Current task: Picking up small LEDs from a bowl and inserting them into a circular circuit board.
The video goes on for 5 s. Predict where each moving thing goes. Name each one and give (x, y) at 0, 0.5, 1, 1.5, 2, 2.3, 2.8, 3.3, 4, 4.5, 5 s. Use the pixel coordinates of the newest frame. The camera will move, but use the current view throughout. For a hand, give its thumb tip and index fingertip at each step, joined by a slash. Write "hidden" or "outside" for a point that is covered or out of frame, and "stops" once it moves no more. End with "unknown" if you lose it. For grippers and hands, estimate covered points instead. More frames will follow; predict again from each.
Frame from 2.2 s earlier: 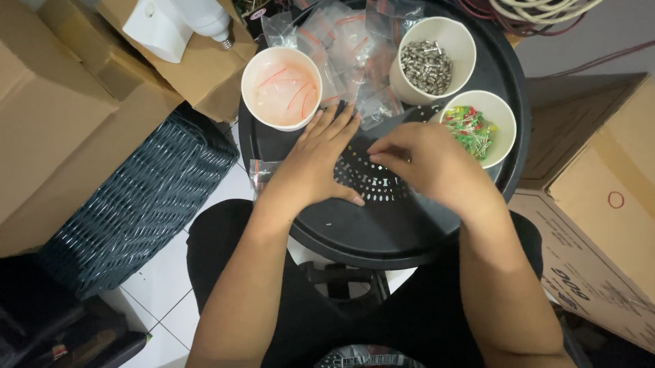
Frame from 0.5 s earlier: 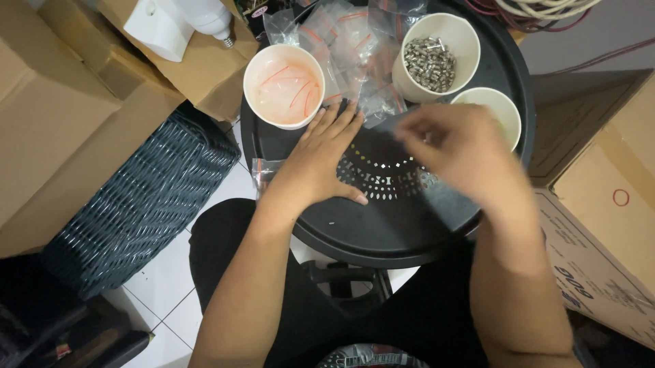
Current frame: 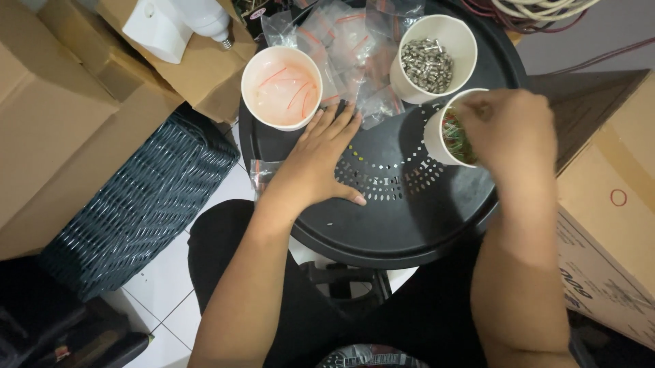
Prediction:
small yellow LED: hidden hidden hidden hidden hidden hidden (456, 110) (459, 107) (369, 163) stops
right hand: (458, 107)/(460, 107) (454, 123)/(449, 121) (456, 120)/(463, 119) (468, 116)/(450, 127) (473, 112)/(456, 114) (474, 114)/(453, 113) (459, 117)/(467, 118) (466, 100)/(479, 100) (379, 165)/(371, 155) (377, 159)/(369, 150) (375, 168)/(369, 157)

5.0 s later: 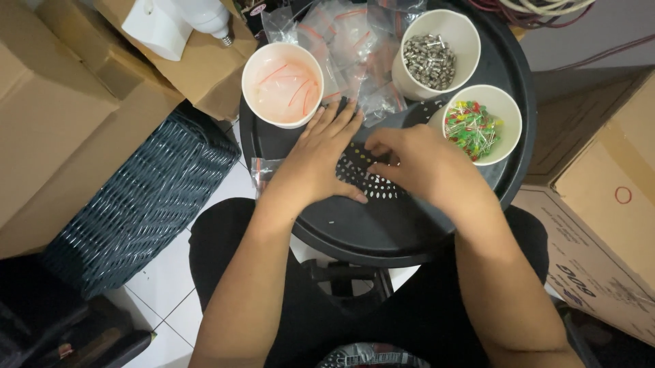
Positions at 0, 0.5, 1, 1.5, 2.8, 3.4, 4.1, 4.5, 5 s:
small yellow LED: hidden hidden (452, 111) (417, 136) (375, 163) stops
small yellow LED: hidden hidden hidden hidden hidden hidden hidden (461, 111) (389, 162)
right hand: (377, 165)/(370, 154) (479, 97)/(486, 102) (462, 113)/(456, 117) (420, 140)/(417, 136) (393, 162)/(382, 149) (469, 111)/(457, 112) (466, 114)/(458, 112) (468, 111)/(468, 111) (395, 171)/(395, 165)

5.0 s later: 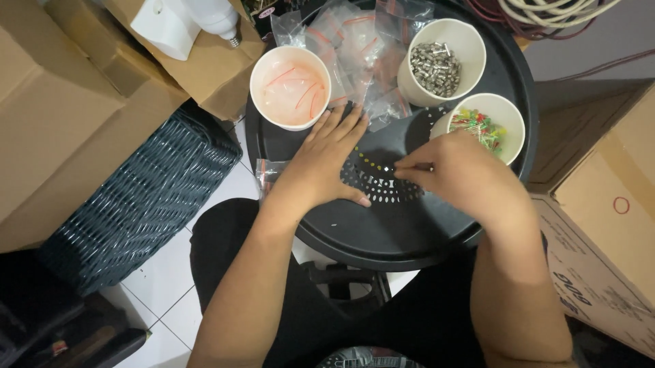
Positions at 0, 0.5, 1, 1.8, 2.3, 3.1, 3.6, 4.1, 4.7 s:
small yellow LED: hidden hidden hidden hidden hidden hidden hidden (473, 122) (404, 162)
right hand: (400, 175)/(400, 170) (399, 167)/(393, 160) (399, 168)/(395, 160) (397, 178)/(389, 169) (403, 170)/(397, 155) (472, 118)/(465, 120) (468, 117)/(470, 134) (486, 125)/(480, 130) (414, 169)/(411, 153)

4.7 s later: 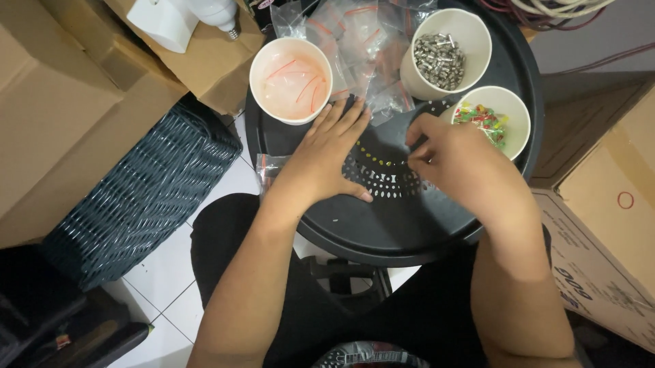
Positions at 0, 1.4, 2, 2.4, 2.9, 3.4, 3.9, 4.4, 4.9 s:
small yellow LED: (407, 156) (395, 163) stops
right hand: (417, 164)/(414, 148) (488, 106)/(493, 105) (484, 109)/(473, 106) (490, 136)/(470, 112) (497, 108)/(494, 100) (474, 113)/(470, 112) (481, 118)/(464, 118) (474, 116)/(461, 119) (468, 123)/(459, 122)

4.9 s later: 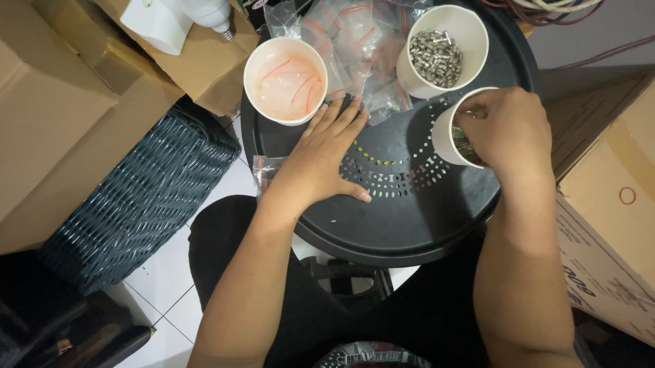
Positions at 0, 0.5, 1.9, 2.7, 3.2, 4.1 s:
small bunch of yellow LEDs: (474, 113) hidden (468, 113) hidden hidden (459, 129)
right hand: (466, 120)/(457, 120) (467, 117)/(457, 120) (468, 118)/(456, 117) (473, 119)/(459, 119) (471, 112)/(464, 116) (435, 133)/(427, 130)

